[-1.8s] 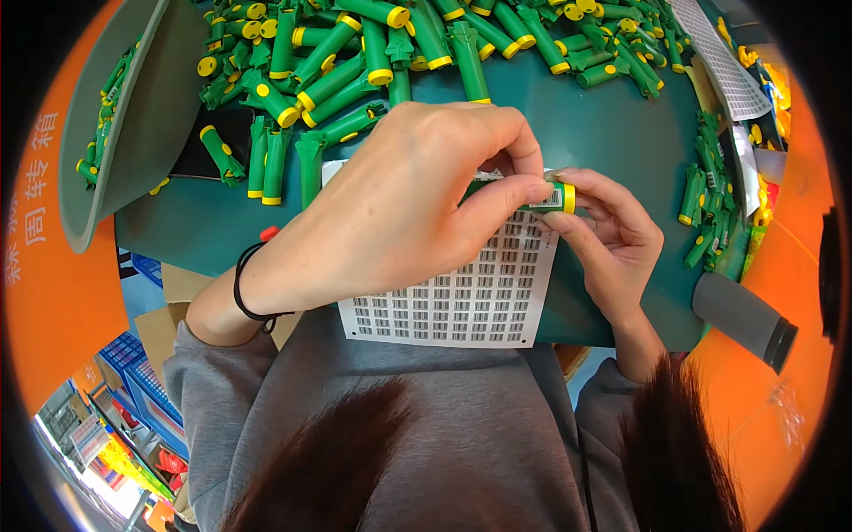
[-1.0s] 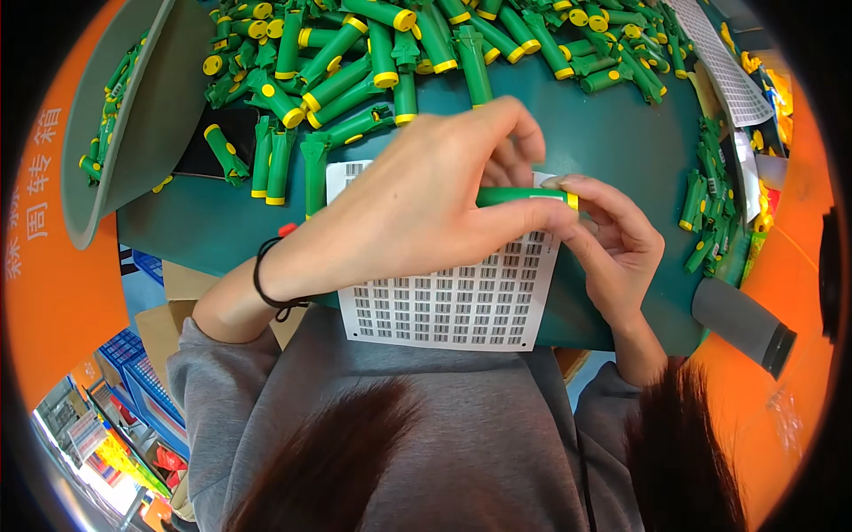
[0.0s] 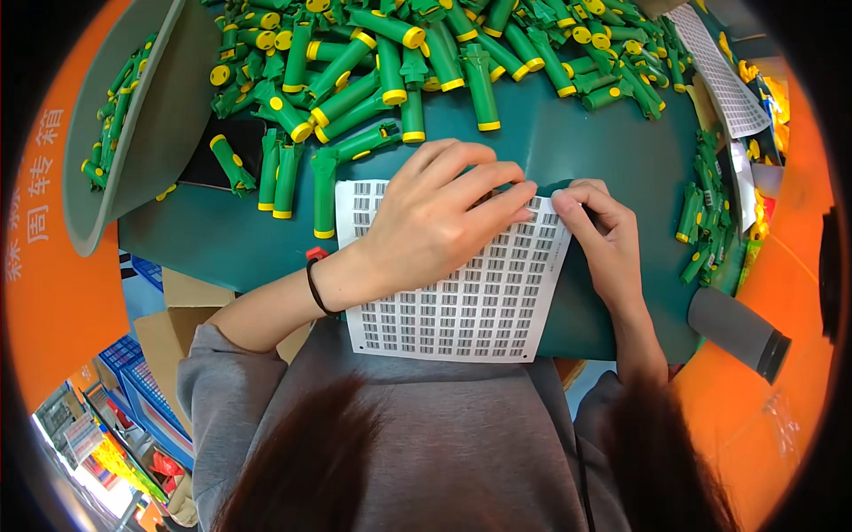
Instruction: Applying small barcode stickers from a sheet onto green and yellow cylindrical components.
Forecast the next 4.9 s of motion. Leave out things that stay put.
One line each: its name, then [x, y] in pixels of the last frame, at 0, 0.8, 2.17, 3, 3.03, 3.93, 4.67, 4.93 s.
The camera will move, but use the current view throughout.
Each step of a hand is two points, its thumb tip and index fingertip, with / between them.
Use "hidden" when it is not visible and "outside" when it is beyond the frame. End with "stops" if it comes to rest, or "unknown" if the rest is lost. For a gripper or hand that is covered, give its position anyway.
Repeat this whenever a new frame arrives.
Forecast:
green and yellow cylinder: [643, 94] [643, 94] [642, 90] [569, 189] [563, 195] [522, 225] [498, 226] [73, 104]
small barcode sticker: hidden [531, 205] [521, 196] [561, 111] [555, 115] [554, 219] hidden hidden
left hand: [511, 219]/[526, 190] [499, 217]/[515, 200] [499, 196]/[498, 183] [538, 221]/[518, 96] [536, 220]/[516, 98] [530, 216]/[523, 200] [537, 216]/[523, 243] [92, 96]/[93, 77]
right hand: [555, 204]/[553, 207] [553, 201]/[551, 206] [640, 109]/[656, 95] [563, 197]/[562, 154] [557, 200]/[560, 152] [547, 242]/[561, 191] [539, 248]/[554, 193] [550, 202]/[556, 169]

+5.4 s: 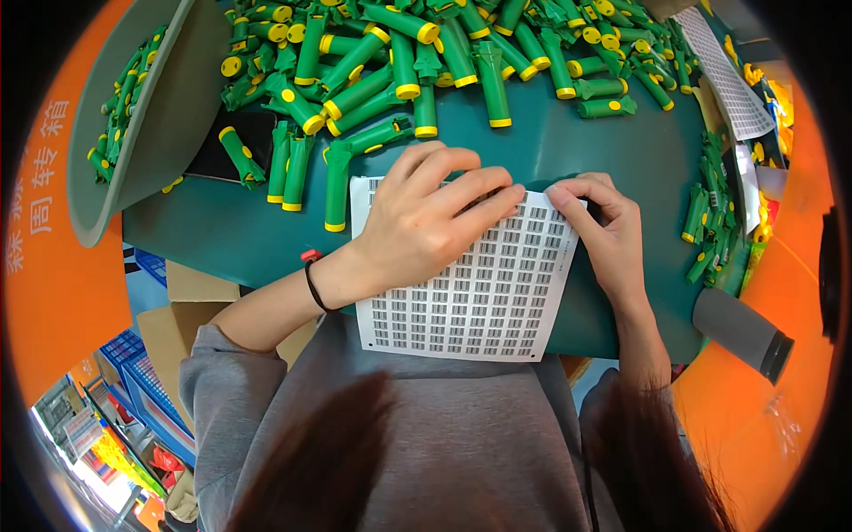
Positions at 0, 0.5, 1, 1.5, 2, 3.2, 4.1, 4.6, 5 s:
white barcode sticker sheet: [461, 273] [464, 275] [464, 275] [464, 275] [464, 275] [464, 275] [480, 262] [466, 269] [466, 269]
green and yellow cylinder: [606, 108] [601, 113] [580, 197] [567, 205] [568, 207] [561, 209] hidden hidden hidden
green and yellow cylinder: [493, 86] [493, 86] [493, 86] [493, 86] [493, 86] [493, 86] [493, 86] [493, 86] [509, 80]
small barcode sticker: hidden [516, 190] [580, 201] [595, 212] [600, 223] hidden hidden hidden hidden
left hand: [494, 214]/[509, 193] [493, 195]/[503, 178] [547, 199]/[547, 178] [565, 212]/[574, 183] [575, 216]/[577, 204] [600, 199]/[570, 235] [482, 191]/[491, 162] [478, 198]/[484, 184] [480, 200]/[477, 184]
right hand: [555, 200]/[553, 194] [607, 124]/[600, 93] [590, 218]/[605, 168] [581, 237]/[603, 191] [581, 238]/[603, 194] [578, 244]/[591, 192] [551, 195]/[540, 186] [553, 200]/[543, 194] [522, 118]/[542, 86]

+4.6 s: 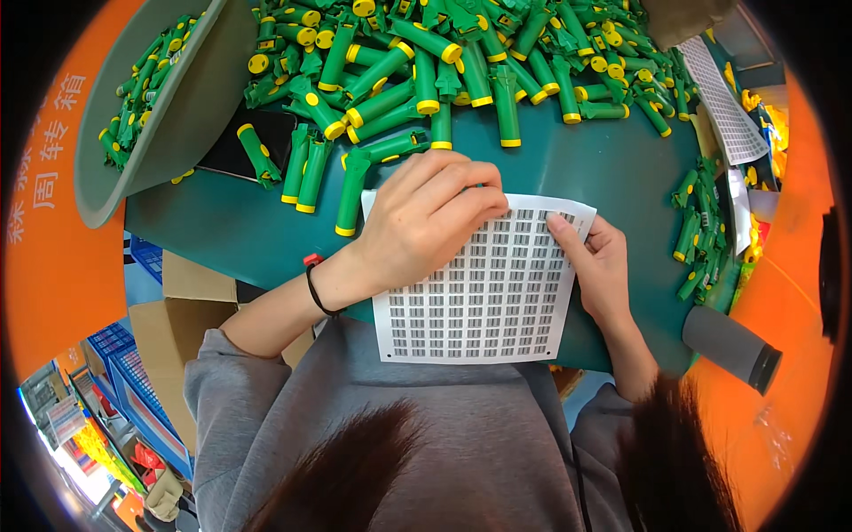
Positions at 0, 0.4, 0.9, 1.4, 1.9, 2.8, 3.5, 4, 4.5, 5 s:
green and yellow cylinder: [507, 106] [521, 105] [538, 219] [539, 222] [531, 229] hidden hidden hidden hidden hidden
green and yellow cylinder: [603, 110] [603, 110] [603, 110] [603, 110] [603, 110] [603, 110] [603, 110] [604, 134] [559, 228] [558, 228]
small barcode sticker: hidden [504, 208] [566, 222] [566, 225] hidden hidden hidden hidden hidden hidden
small barcode sticker: hidden hidden hidden hidden hidden hidden [485, 213] [501, 213] [580, 234] [578, 233]
left hand: [487, 214]/[495, 201] [490, 216]/[490, 201] [545, 219]/[546, 205] [542, 224]/[541, 210] [567, 222]/[545, 243] [467, 213]/[473, 197] [459, 219]/[476, 205] [483, 218]/[491, 198] [559, 230]/[559, 214] [557, 231]/[556, 217]
right hand: [554, 219]/[545, 213] [530, 141]/[550, 112] [555, 248]/[574, 198] [553, 254]/[576, 205] [549, 258]/[566, 210] [564, 214]/[563, 209] [567, 208]/[568, 199] [616, 160]/[622, 133] [566, 257]/[582, 208] [564, 255]/[579, 209]

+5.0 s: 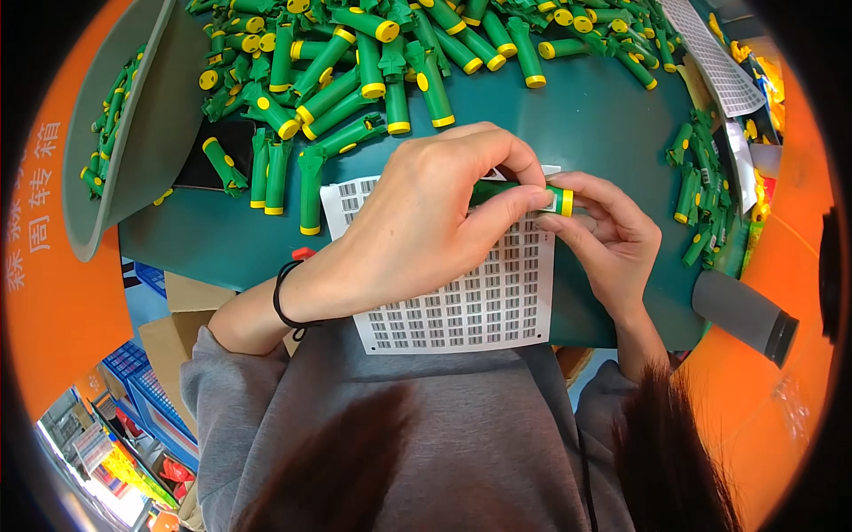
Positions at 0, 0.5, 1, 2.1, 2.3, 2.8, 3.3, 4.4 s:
green and yellow cylinder: [522, 196] [492, 195] hidden hidden hidden hidden hidden hidden
green and yellow cylinder: [527, 53] [527, 53] [527, 53] [527, 53] [556, 67] [482, 194] [490, 200] hidden
small barcode sticker: hidden hidden hidden [430, 200] [432, 194] [524, 201] [529, 202] hidden
left hand: [526, 199]/[523, 184] [522, 189]/[518, 193] [418, 202]/[415, 170] [415, 199]/[413, 186] [412, 198]/[408, 186] [495, 197]/[491, 186] [501, 202]/[495, 187] [400, 218]/[402, 193]
right hand: [543, 225]/[553, 173] [540, 225]/[549, 170] [549, 194]/[550, 171] [538, 82]/[559, 61] [584, 103]/[601, 76] [541, 224]/[547, 176] [539, 228]/[541, 183] [465, 194]/[462, 186]

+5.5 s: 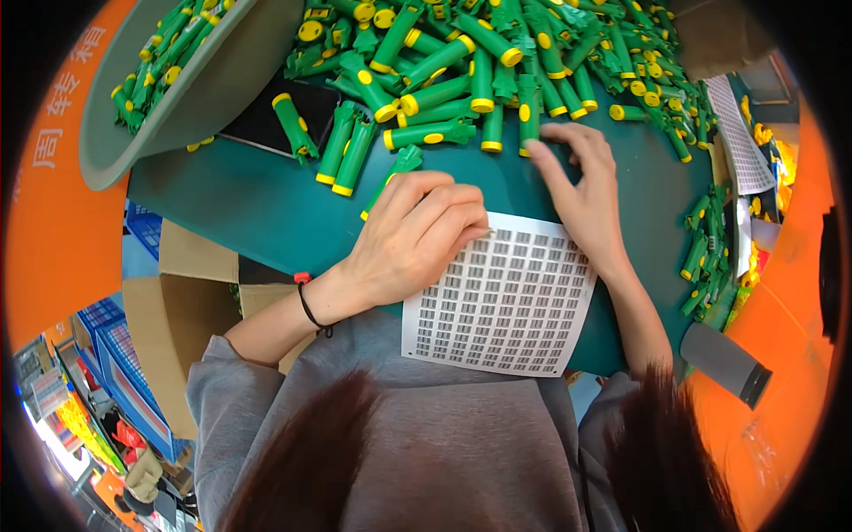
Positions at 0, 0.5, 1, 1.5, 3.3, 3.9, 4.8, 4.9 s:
green and yellow cylinder: [528, 116] [475, 138] [501, 163] [542, 212] hidden hidden hidden hidden
small barcode sticker: [486, 233] [499, 224] [461, 177] [543, 163] hidden hidden hidden hidden
left hand: [466, 230]/[475, 217] [479, 221]/[484, 209] [450, 186]/[443, 162] [522, 230]/[520, 148] [422, 99]/[424, 98] [459, 238]/[468, 209] [465, 242]/[484, 213] [461, 237]/[485, 215]
right hand: [538, 150]/[552, 128] [502, 149]/[516, 106] [524, 178]/[522, 152] [557, 244]/[566, 204] [550, 231]/[559, 185] [514, 225]/[513, 218] [523, 250]/[519, 238] [525, 245]/[522, 237]

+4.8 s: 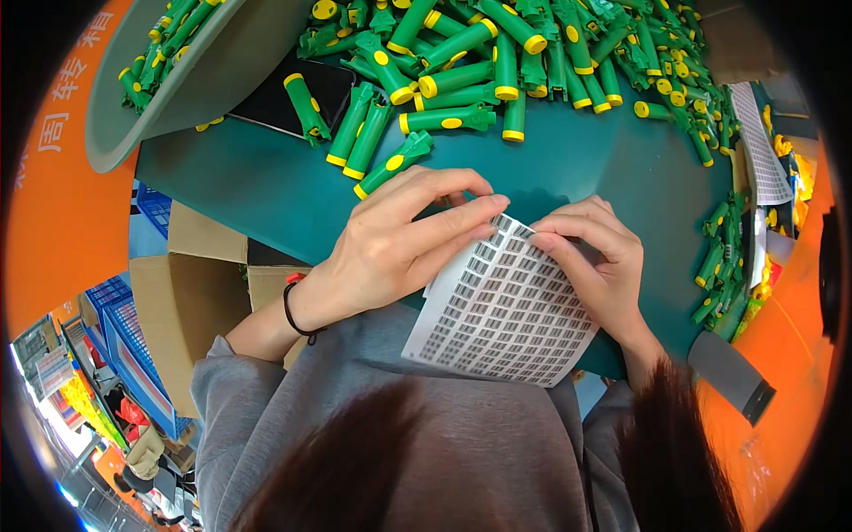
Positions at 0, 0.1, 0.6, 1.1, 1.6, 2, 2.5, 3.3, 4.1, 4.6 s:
white barcode sticker sheet: [506, 301] [510, 300] [519, 293] [535, 285] [535, 285] [535, 285] [535, 285] [535, 285] [524, 275] [527, 288]
green and yellow cylinder: [592, 88] [592, 88] [592, 88] [607, 90] [584, 196] [584, 199] [582, 197] [564, 199] hidden hidden
small barcode sticker: hidden hidden [500, 210] [500, 171] [605, 211] [604, 209] [601, 208] hidden hidden hidden
left hand: [478, 231]/[499, 203] [474, 226]/[500, 204] [478, 213]/[490, 197] [490, 201]/[490, 182] [581, 207]/[586, 191] [579, 204]/[580, 188] [580, 201]/[577, 185] [583, 188]/[579, 172] outside [491, 213]/[497, 198]
right hand: [538, 243]/[535, 230] [540, 237]/[538, 229] [540, 221]/[538, 212] [616, 119]/[629, 101] [594, 229]/[609, 180] [590, 236]/[607, 188] [591, 235]/[607, 187] [588, 236]/[600, 188] [558, 227]/[573, 172] [546, 213]/[548, 205]

